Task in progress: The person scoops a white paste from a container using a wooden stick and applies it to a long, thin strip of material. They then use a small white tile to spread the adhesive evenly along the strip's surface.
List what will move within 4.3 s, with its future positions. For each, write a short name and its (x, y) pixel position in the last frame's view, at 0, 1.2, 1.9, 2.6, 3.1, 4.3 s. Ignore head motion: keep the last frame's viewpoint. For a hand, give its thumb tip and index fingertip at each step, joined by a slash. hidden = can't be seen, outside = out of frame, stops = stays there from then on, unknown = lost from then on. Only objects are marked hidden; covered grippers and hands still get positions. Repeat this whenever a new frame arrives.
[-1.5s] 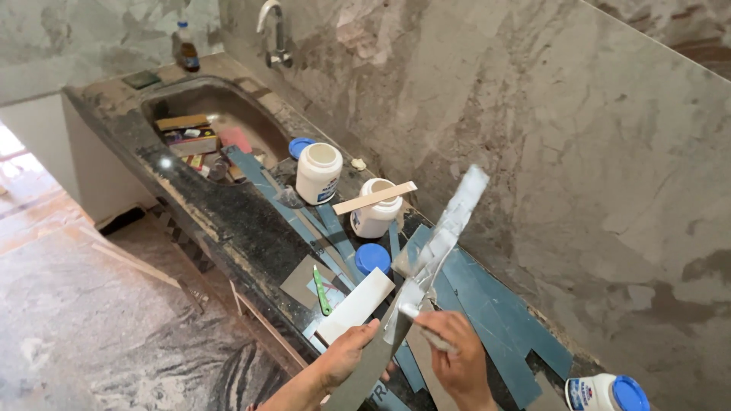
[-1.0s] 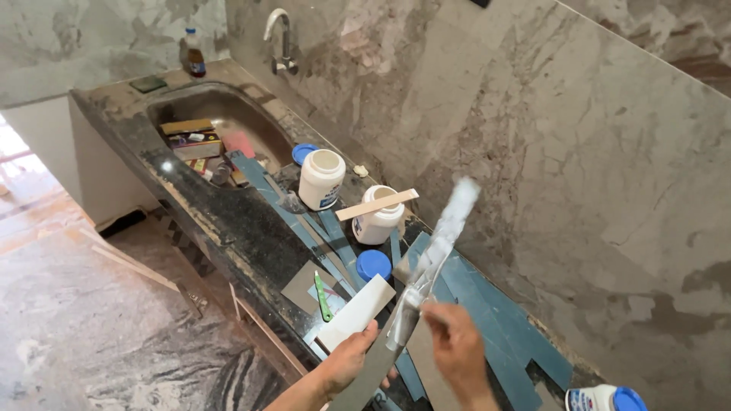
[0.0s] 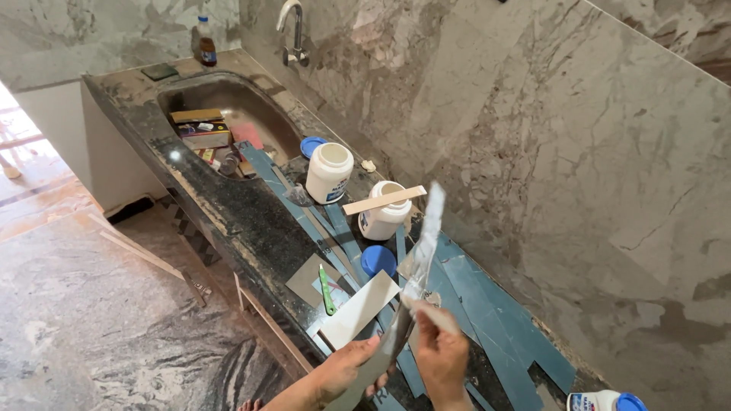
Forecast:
long glue-coated laminate strip: (409, 297) (414, 302) (430, 288) (440, 290) (433, 273) (431, 258)
small white tile spreader: (432, 315) (427, 367) (400, 385) (450, 338) (460, 387) (440, 401)
left hand: (375, 333)/(389, 365) (367, 329)/(386, 359) (370, 331)/(384, 363) (371, 335)/(395, 351) (376, 319)/(398, 354) (385, 312)/(411, 333)
right hand: (419, 318)/(418, 308) (427, 366)/(426, 346) (406, 393)/(393, 367) (443, 339)/(441, 324) (448, 380)/(448, 372) (431, 387)/(425, 370)

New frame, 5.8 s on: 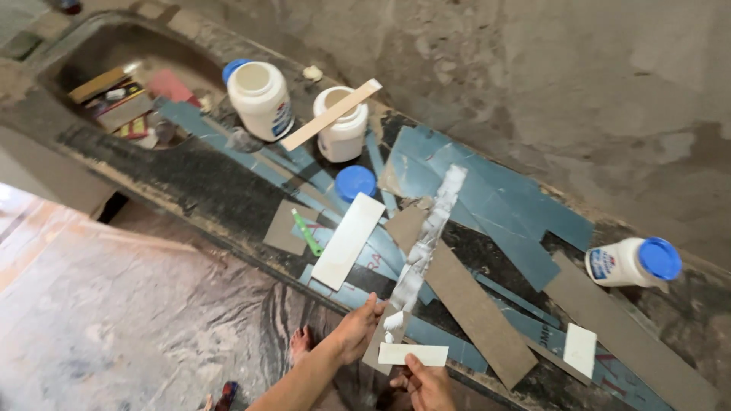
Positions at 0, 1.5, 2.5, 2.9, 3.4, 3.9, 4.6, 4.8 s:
long glue-coated laminate strip: (416, 267) (416, 240) (416, 243) (418, 241) (416, 238) (415, 240) (410, 242) (410, 236)
small white tile spreader: (412, 355) (391, 297) (403, 295) (389, 335) (388, 355) (372, 350) (375, 334) (353, 338)
left hand: (372, 296)/(400, 306) (369, 322)/(378, 318) (362, 328)/(368, 328) (363, 326)/(370, 329) (360, 326)/(368, 331) (355, 335)/(362, 336) (351, 336)/(357, 344) (350, 334)/(358, 341)
right hand: (411, 354)/(406, 347) (387, 295)/(385, 289) (398, 299)/(395, 293) (394, 334)/(385, 319) (399, 354)/(384, 337) (385, 359)/(365, 332) (383, 348)/(372, 320) (362, 357)/(354, 325)

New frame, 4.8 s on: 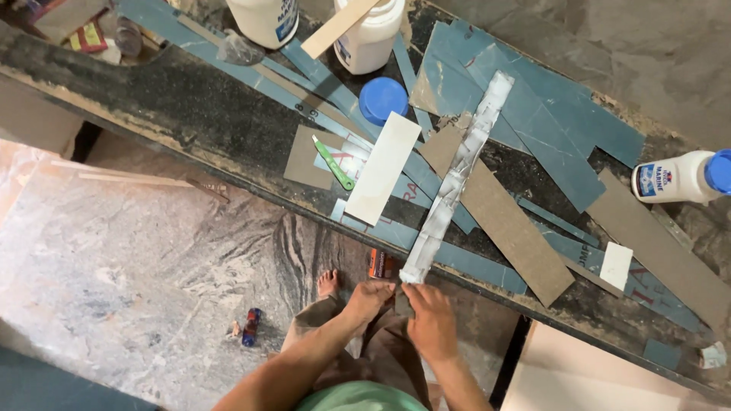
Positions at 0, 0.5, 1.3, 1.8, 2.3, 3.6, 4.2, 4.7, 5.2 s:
long glue-coated laminate strip: (456, 178) (457, 185) (454, 197) (457, 202) (454, 198) (454, 201) (455, 198) (455, 202) (430, 214)
small white tile spreader: (404, 297) (407, 305) (423, 328) (439, 334) (451, 339) (393, 340) (431, 322) (427, 340) (467, 317)
left hand: (392, 287)/(400, 293) (403, 266)/(397, 280) (408, 269)/(406, 277) (410, 272)/(406, 282) (407, 271)/(404, 281) (408, 273)/(408, 283) (408, 270)/(404, 281) (408, 271)/(407, 279) (381, 280)/(372, 291)
right hand: (415, 316)/(406, 284) (420, 325)/(409, 293) (420, 347)/(421, 313) (428, 336)/(428, 330) (443, 336)/(443, 338) (399, 356)/(391, 324) (427, 337)/(430, 307) (433, 362)/(423, 328) (467, 321)/(467, 309)

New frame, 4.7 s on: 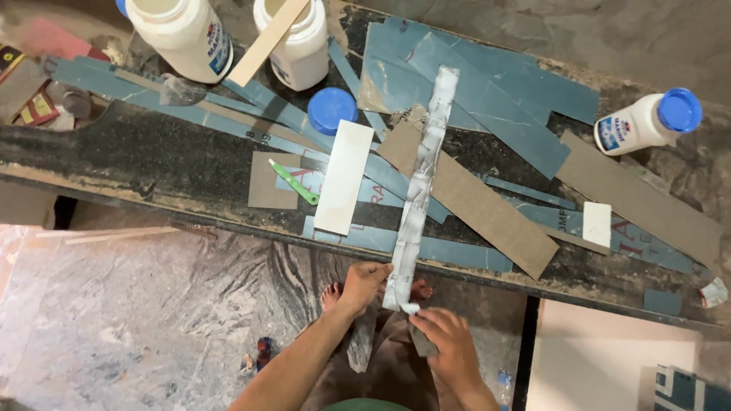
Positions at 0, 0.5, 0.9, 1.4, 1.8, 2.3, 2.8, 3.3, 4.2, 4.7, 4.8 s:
long glue-coated laminate strip: (420, 187) (400, 205) (426, 191) (415, 212) stops
small white tile spreader: (420, 331) (455, 299) (498, 153) (461, 107) (465, 107) (467, 81) (472, 74) (467, 71) (464, 133) (458, 109) (451, 131)
left hand: (391, 266)/(392, 274) (367, 281)/(361, 294) (421, 272)/(386, 233) (422, 243)/(395, 220) (424, 240)/(400, 221) (424, 240)/(400, 221) (414, 240)/(397, 220) (411, 247)/(397, 224) (415, 240)/(404, 229) stops
right hand: (432, 351)/(413, 320) (455, 303)/(453, 291) (498, 157)/(497, 153) (468, 111)/(457, 103) (468, 109)/(466, 107) (470, 81)/(464, 75) (472, 77)/(478, 80) (466, 75)/(472, 78) (469, 135)/(458, 130) (460, 115)/(454, 107) (458, 135)/(447, 128)

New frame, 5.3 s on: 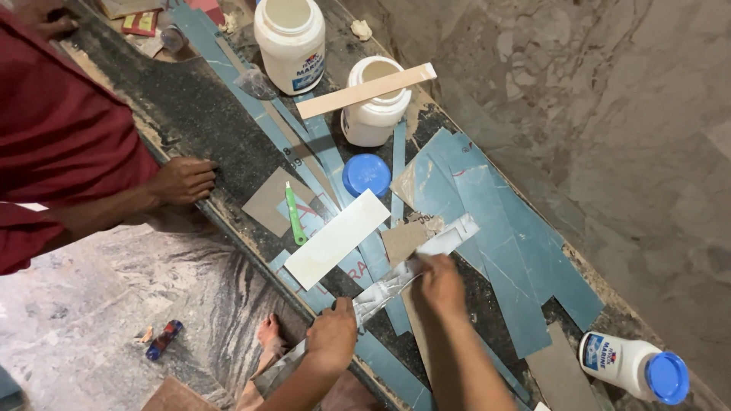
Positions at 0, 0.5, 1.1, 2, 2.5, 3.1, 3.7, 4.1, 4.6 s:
long glue-coated laminate strip: (365, 305) (364, 306) (371, 303) (375, 302) (373, 299) (376, 302) (366, 314) (353, 352) (315, 366)
small white tile spreader: (423, 263) (456, 248) (442, 267) (376, 301) (396, 305) (377, 338) (427, 320) (420, 388) outside
left hand: (343, 329)/(341, 311) (345, 328)/(343, 314) (346, 329)/(345, 312) (351, 326)/(349, 313) (348, 327)/(348, 315) (349, 326)/(350, 312) (341, 346)/(340, 321) (305, 382)/(311, 349) (274, 374)/(294, 346)
right hand: (429, 271)/(421, 256) (457, 253)/(457, 246) (437, 272)/(434, 270) (394, 302)/(391, 285) (408, 303)/(401, 287) (393, 347)/(376, 319) (427, 324)/(423, 303) (420, 393)/(423, 377) outside

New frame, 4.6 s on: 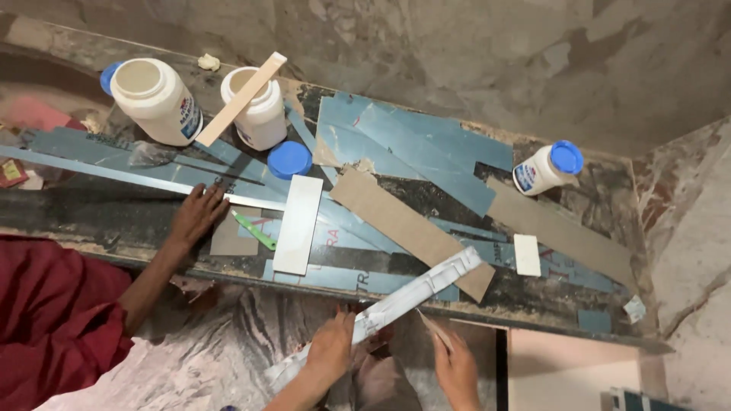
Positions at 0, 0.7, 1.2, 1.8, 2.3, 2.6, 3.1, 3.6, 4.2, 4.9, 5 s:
long glue-coated laminate strip: (376, 317) (372, 315) (372, 317) (366, 279) (355, 272) (390, 277) (351, 280) stops
small white tile spreader: (435, 331) (360, 346) (350, 338) (417, 327) (384, 290) (401, 297) (367, 312) (391, 297) (370, 286) (339, 300) (330, 318)
left hand: (352, 346)/(351, 317) (349, 344)/(344, 325) (348, 341)/(344, 317) (344, 332)/(330, 306) (337, 324)/(313, 306) (336, 327)/(349, 346) (310, 320)/(333, 340) (309, 323)/(332, 338) (307, 322)/(328, 341) (311, 328)/(330, 337) (311, 330)/(327, 332)
right hand: (436, 338)/(435, 323) (373, 356)/(364, 333) (361, 338)/(357, 325) (419, 329)/(405, 334) (384, 293)/(377, 293) (360, 275)/(358, 278) (384, 324)/(360, 297) (387, 303)/(384, 300) (373, 288)/(372, 279) (340, 301)/(338, 295) (326, 323)/(324, 315)

